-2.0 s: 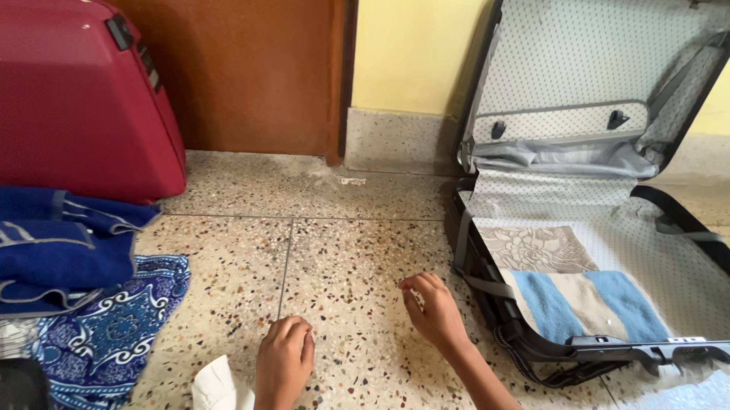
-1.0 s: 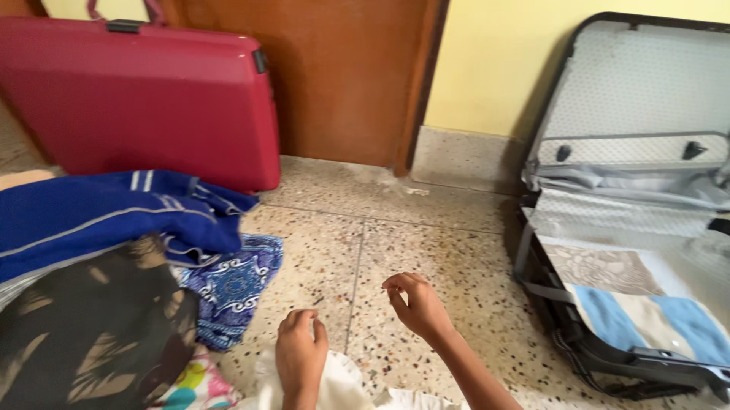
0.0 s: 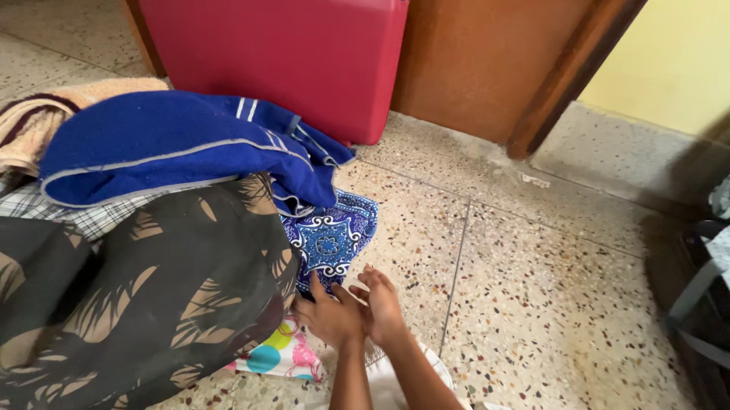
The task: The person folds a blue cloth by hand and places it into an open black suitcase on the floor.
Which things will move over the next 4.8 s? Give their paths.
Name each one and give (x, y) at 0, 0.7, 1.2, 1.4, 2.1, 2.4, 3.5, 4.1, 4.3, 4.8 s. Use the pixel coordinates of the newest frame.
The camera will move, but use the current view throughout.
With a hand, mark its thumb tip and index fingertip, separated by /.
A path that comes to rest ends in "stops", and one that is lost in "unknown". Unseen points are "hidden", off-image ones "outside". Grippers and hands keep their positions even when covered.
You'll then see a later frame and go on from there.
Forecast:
dark blue towel with grey trim: (188, 148) (188, 148) (188, 148) (188, 148) (188, 148) (228, 171) (484, 248) outside outside outside
blue and white patterned cloth: (328, 241) (344, 238) (352, 258) (354, 275) (376, 278) (368, 285) (358, 310) stops
left hand: (334, 284)/(312, 270) (351, 274)/(348, 271) (394, 296)/(398, 295) (418, 305)/(421, 301) (351, 261)/(342, 259) (335, 205)/(329, 200) (540, 250)/(554, 250) (485, 362)/(489, 335) (487, 363)/(490, 338) (467, 381)/(447, 347)
right hand: (369, 273)/(364, 268) (398, 279)/(383, 280) (400, 264)/(398, 279) (398, 266)/(397, 268) (434, 246)/(430, 248) (438, 234)/(434, 229) (518, 260)/(543, 220) (727, 371)/outside (719, 375)/outside (707, 396)/outside

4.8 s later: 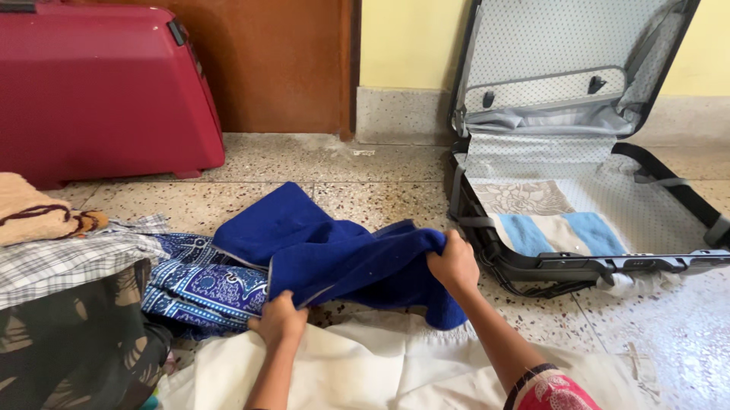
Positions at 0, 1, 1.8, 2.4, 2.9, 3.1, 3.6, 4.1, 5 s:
dark blue towel with grey trim: (342, 260) (361, 305) (383, 321) (389, 335) (415, 353) (421, 347) (422, 312) (432, 351) (422, 332)
left hand: (307, 307)/(289, 292) (369, 251)/(370, 237) (292, 247)/(292, 231) (316, 252)/(319, 242) (394, 228)/(385, 226) (399, 253)/(381, 238) (290, 261)/(284, 253) (396, 275)/(395, 256) (341, 250)/(335, 242)
right hand: (429, 250)/(444, 236) (399, 242)/(392, 227) (476, 241)/(481, 214) (429, 242)/(422, 220) (404, 264)/(410, 229) (421, 243)/(415, 228) (470, 233)/(471, 224) (401, 273)/(400, 256) (426, 275)/(429, 268)

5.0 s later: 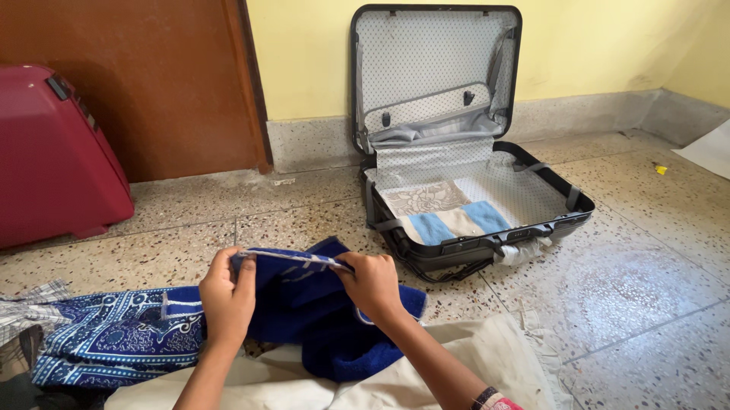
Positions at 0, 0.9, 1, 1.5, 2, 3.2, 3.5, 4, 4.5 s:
left hand: (252, 259)/(247, 252) (295, 252)/(293, 244) (326, 273)/(296, 243) (324, 300)/(310, 248) (301, 275)/(293, 266) (286, 276)/(280, 256) (300, 282)/(276, 263) (280, 273)/(248, 258) (318, 283)/(291, 258)
right hand: (333, 268)/(336, 262) (309, 274)/(310, 268) (318, 275)/(312, 262) (315, 273)/(314, 266) (316, 272)/(319, 263) (309, 273)/(307, 260) (302, 275)/(294, 268) (327, 283)/(332, 280) (314, 267)/(310, 265)

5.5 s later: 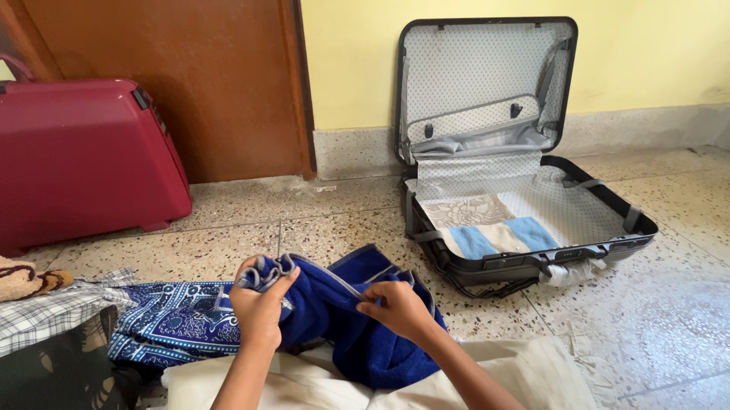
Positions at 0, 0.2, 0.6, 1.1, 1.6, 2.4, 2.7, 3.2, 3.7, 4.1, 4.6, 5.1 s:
dark blue towel with grey trim: (336, 314) (337, 314) (342, 312) (340, 317) (337, 314) (342, 320) (340, 323) (340, 314) (347, 312) (360, 321) (350, 322) (340, 320)
left hand: (294, 272)/(273, 262) (288, 269)/(266, 261) (333, 287)/(313, 258) (333, 282)/(315, 263) (289, 272)/(268, 258) (337, 294)/(303, 256) (326, 288)/(303, 266) (295, 272)/(269, 259) (304, 269)/(279, 253) (347, 299)/(315, 252) (316, 283)/(296, 264) (289, 279)/(267, 262)
right hand: (360, 310)/(365, 303) (374, 317)/(378, 309) (346, 279)/(346, 268) (342, 295)/(333, 273) (371, 294)/(374, 287) (342, 291)/(322, 280) (341, 299)/(329, 283) (364, 299)/(368, 292) (360, 261)/(353, 259) (330, 265)/(325, 259) (338, 281)/(339, 272) (373, 314)/(384, 313)

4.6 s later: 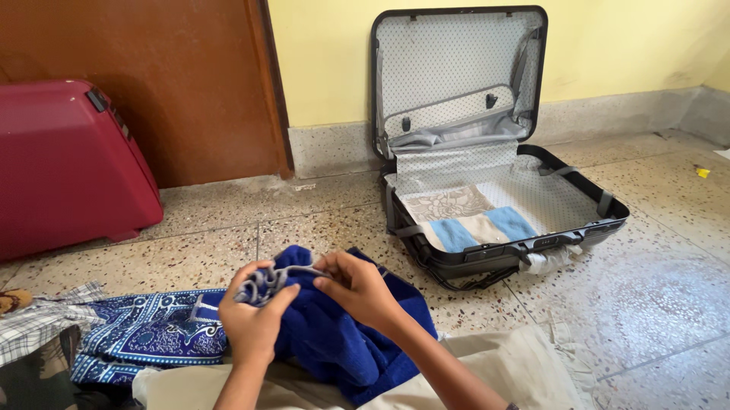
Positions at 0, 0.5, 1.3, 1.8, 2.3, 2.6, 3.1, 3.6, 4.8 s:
dark blue towel with grey trim: (331, 325) (322, 323) (338, 314) (333, 319) (336, 330) (337, 335) (339, 326) (337, 303) (339, 299)
left hand: (294, 286)/(272, 267) (266, 283)/(241, 266) (268, 280)/(244, 267) (240, 282)/(212, 274) (300, 286)/(280, 270) (328, 307)/(297, 270) (321, 293)/(316, 269) (280, 274)/(285, 281) (334, 336)/(335, 328)
right hand: (317, 283)/(318, 273) (356, 314)/(367, 312) (398, 240)/(402, 236) (407, 258)/(414, 254) (334, 310)/(348, 255) (322, 326)/(335, 275) (348, 283)/(359, 262) (360, 248)/(358, 243) (345, 335)/(349, 329)

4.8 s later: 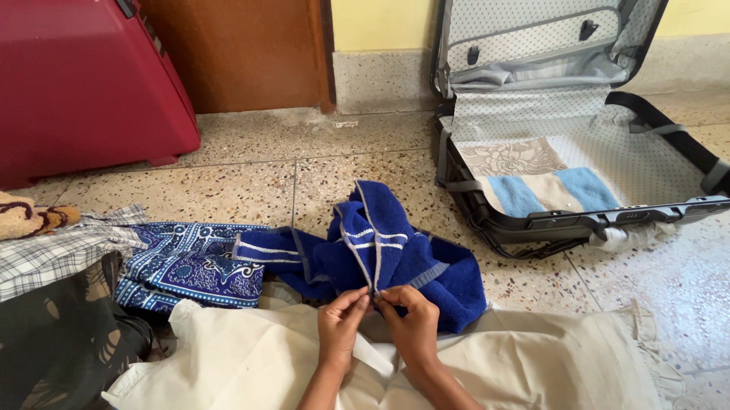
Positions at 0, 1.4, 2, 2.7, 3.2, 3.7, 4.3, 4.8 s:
dark blue towel with grey trim: (376, 260) (387, 256) (408, 276) (408, 276) (419, 287) (408, 290) stops
left hand: (368, 298)/(369, 288) (396, 261)/(398, 250) (427, 241)/(431, 229) (408, 239)/(405, 238) (423, 239)/(415, 230) (420, 239)/(416, 236) (403, 226)/(401, 223) (401, 235)/(399, 232)
right hand: (381, 299)/(385, 294) (420, 258)/(421, 247) (458, 244)/(445, 238) (473, 238)/(459, 228) (492, 232)/(479, 217) (473, 239)/(460, 226) (461, 244)/(463, 232) (460, 243)/(460, 238)

